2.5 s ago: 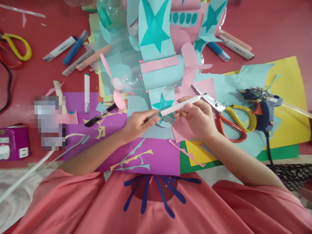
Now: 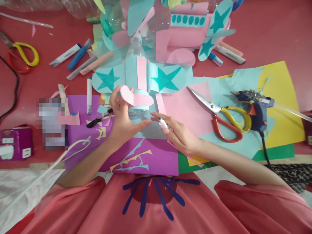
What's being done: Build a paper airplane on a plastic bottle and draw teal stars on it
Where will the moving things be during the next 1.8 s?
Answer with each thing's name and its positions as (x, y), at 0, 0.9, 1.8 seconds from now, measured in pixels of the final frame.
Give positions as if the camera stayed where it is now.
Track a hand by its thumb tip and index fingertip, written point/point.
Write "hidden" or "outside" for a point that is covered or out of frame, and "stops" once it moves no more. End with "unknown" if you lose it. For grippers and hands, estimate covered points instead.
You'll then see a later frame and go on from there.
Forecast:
white marker with teal end: (163, 125) (279, 86) (201, 101)
small bottle airplane with light blue star wings: (137, 74) hidden (163, 99)
right hand: (163, 133)/(151, 122) (280, 91)/(272, 85) (161, 98)/(166, 101)

